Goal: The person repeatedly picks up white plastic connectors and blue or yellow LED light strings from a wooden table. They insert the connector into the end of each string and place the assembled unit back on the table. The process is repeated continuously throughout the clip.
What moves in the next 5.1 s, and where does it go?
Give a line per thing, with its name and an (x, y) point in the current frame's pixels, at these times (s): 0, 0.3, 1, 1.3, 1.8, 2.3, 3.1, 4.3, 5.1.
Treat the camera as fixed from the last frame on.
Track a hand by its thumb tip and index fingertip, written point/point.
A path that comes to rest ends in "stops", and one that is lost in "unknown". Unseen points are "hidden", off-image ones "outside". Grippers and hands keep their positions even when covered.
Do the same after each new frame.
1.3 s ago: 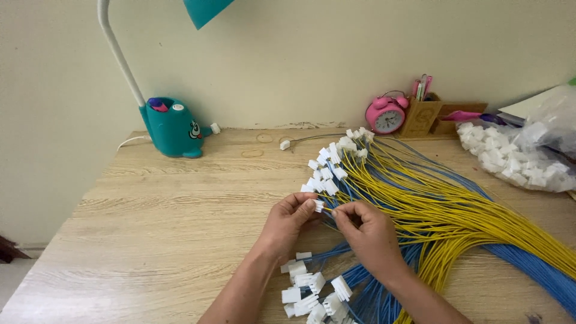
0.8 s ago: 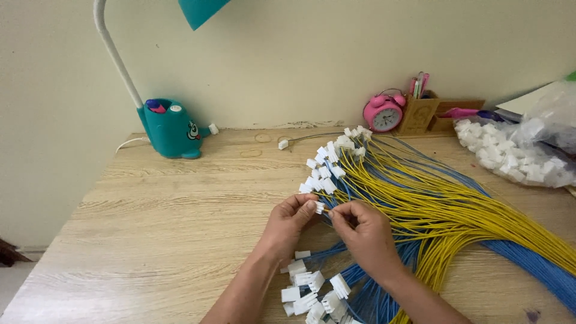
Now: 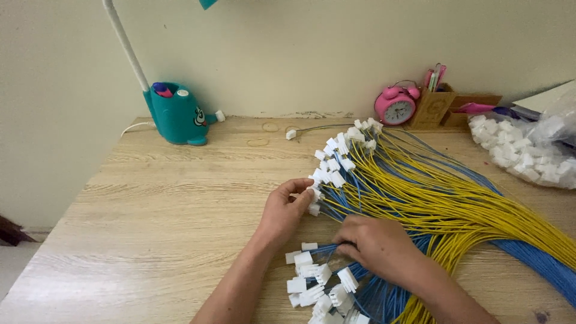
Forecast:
white connector with blue wire: (292, 257) (297, 243) (321, 181) (317, 183) (315, 183) (314, 183) (318, 185) (321, 187) (323, 188)
yellow wire: hidden hidden hidden hidden outside (381, 318) (349, 199) stops
left hand: (312, 191)/(315, 184) (311, 189)/(310, 181) (315, 187)/(318, 170) (318, 185)/(321, 178) (316, 183)/(315, 177) (315, 182)/(315, 176) (317, 180)/(316, 178) (317, 183)/(317, 180) (323, 185)/(319, 180)
right hand: (337, 250)/(334, 245) (339, 235)/(339, 234) (354, 207)/(355, 219) (354, 210)/(355, 221) outside/(386, 323) (385, 318)/(391, 319) (357, 199)/(358, 211) (357, 202)/(361, 213) (358, 205)/(364, 214)

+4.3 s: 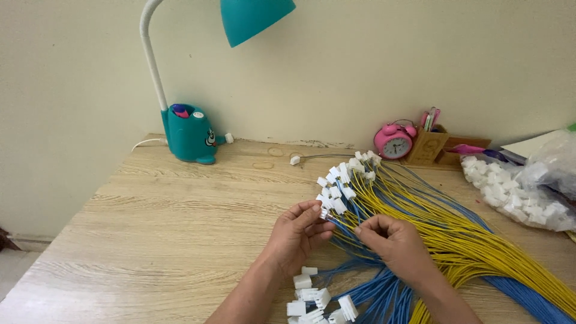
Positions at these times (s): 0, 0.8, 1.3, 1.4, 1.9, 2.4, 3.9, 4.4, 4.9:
white connector with blue wire: (323, 212) (325, 213) (330, 217) (331, 218) (331, 219) (331, 219) (315, 235) hidden hidden
white connector with blue wire: (302, 282) (302, 282) (302, 282) (302, 282) (302, 282) (302, 282) (307, 261) (326, 219) (326, 217)
left hand: (320, 208)/(319, 206) (325, 211)/(321, 206) (330, 216)/(327, 210) (329, 215)/(326, 211) (329, 217)/(326, 212) (330, 218)/(326, 212) (316, 207)/(317, 202) (329, 218)/(334, 209) (326, 216)/(331, 208)
right hand: (357, 229)/(360, 240) (357, 233)/(363, 242) (351, 230)/(350, 233) (351, 231)/(350, 234) (351, 231)/(351, 236) (351, 231)/(350, 237) (337, 261)/(336, 263) (349, 241)/(351, 252) (399, 321)/(398, 323)

